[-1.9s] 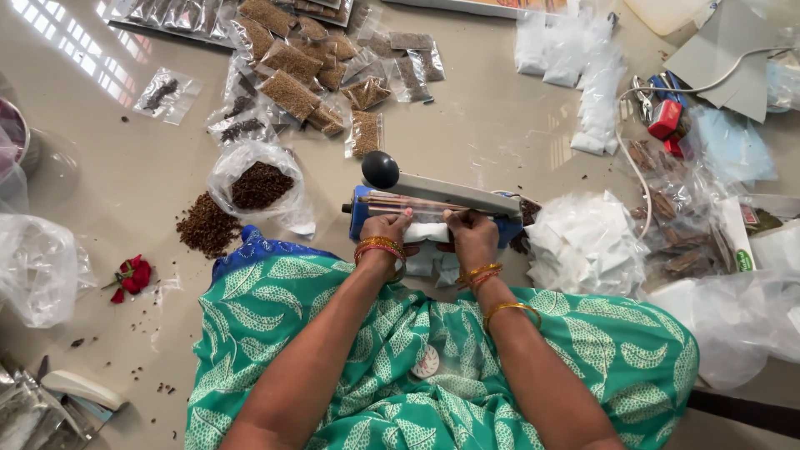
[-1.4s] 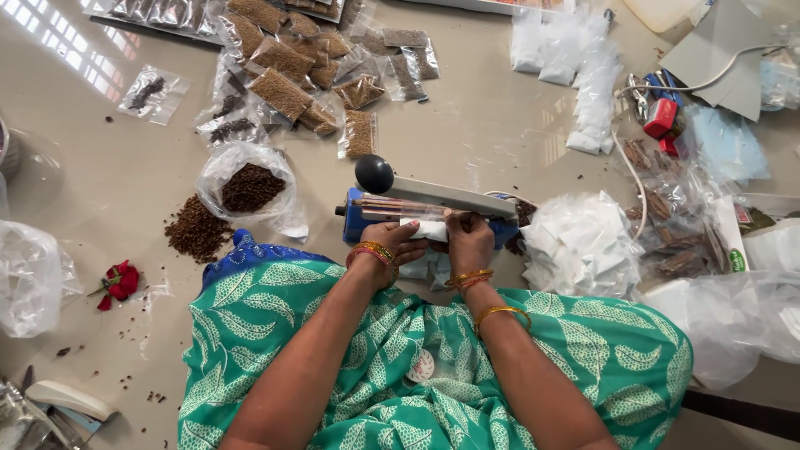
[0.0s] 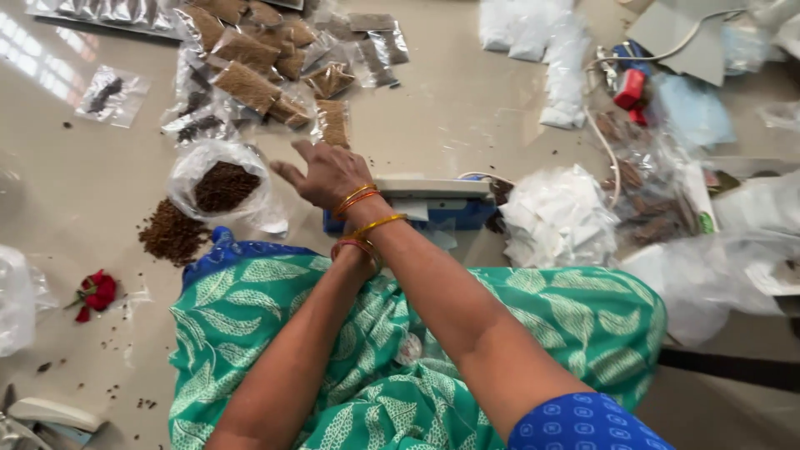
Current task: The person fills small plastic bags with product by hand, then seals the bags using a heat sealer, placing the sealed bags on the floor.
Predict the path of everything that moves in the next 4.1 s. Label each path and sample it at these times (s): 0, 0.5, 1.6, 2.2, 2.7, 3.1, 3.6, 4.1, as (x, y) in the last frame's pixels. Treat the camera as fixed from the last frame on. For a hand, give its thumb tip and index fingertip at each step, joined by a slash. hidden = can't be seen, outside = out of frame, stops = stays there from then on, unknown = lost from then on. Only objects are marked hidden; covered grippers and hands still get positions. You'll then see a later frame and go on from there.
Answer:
small plastic bag of white powder: (411, 210) (424, 227) (433, 241) (424, 260) (424, 270) (442, 205) (464, 123) (464, 123)
blue heat sealer with grey lever and black knob: (412, 195) (425, 209) stops
left hand: (373, 199)/(387, 204) (403, 219)/(412, 223) (416, 251)/(420, 246) (424, 276)/(424, 273) (425, 278)/(425, 271) (385, 239)/(377, 233) (391, 255)/(375, 245) (392, 229)/(391, 230)
right hand: (278, 171)/(301, 152) (441, 223)/(442, 223) (464, 244)/(454, 256) (441, 279)/(438, 283) (434, 281)/(432, 281) (537, 164)/(541, 166) (419, 263)/(428, 251) (434, 244)/(437, 246)

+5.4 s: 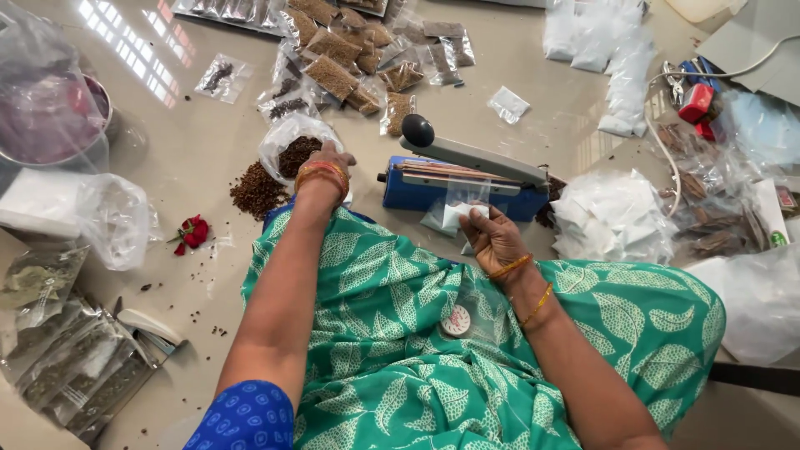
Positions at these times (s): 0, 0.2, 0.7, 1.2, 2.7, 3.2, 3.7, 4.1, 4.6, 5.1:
small plastic bag of white powder: (464, 207) (458, 217) (453, 213) (432, 216) (428, 218) (431, 220) (489, 189) (480, 189) (461, 202) (449, 205)
left hand: (338, 173)/(350, 161) (339, 176)/(349, 171) (391, 212)/(401, 209) (401, 216)/(408, 216) (400, 215)/(407, 216) (400, 218)/(407, 219) (346, 185)/(352, 178) (461, 174)/(459, 163) (456, 172)/(451, 172) (434, 189)/(440, 190)
right hand: (476, 211)/(474, 204) (475, 210)/(471, 208) (457, 208)/(457, 204) (448, 216)/(453, 208) (445, 216)/(450, 209) (446, 218)/(452, 211) (502, 196)/(502, 188) (492, 195)/(489, 177) (489, 188)/(484, 187) (474, 190)/(469, 197)

